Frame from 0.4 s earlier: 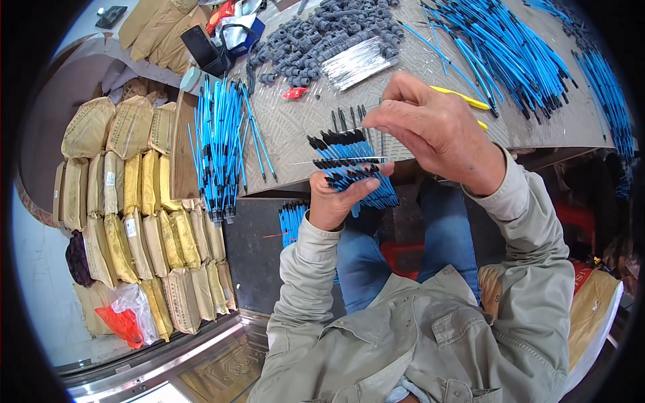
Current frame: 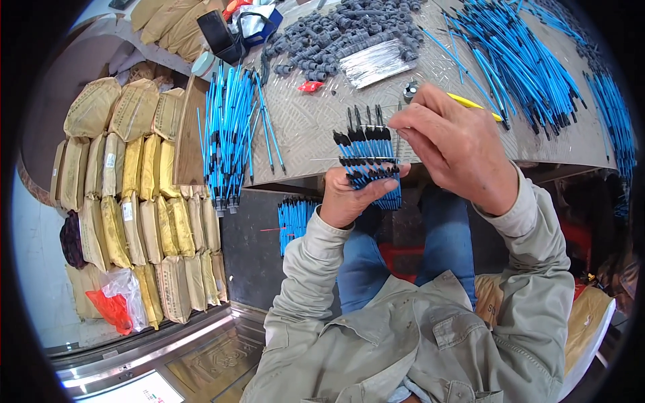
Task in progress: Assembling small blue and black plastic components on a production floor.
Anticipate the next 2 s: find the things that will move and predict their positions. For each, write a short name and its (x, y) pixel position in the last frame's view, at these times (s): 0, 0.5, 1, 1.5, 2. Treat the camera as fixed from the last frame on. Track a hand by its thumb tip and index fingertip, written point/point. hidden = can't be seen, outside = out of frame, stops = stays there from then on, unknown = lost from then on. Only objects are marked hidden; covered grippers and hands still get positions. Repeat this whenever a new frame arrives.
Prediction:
thin metal wire: (377, 126) (381, 131) (378, 132) (376, 136) (368, 140)
right hand: (416, 130)/(406, 126) (416, 135)/(408, 132) (413, 137)/(409, 134) (413, 144)/(410, 142) (402, 152)/(401, 150)

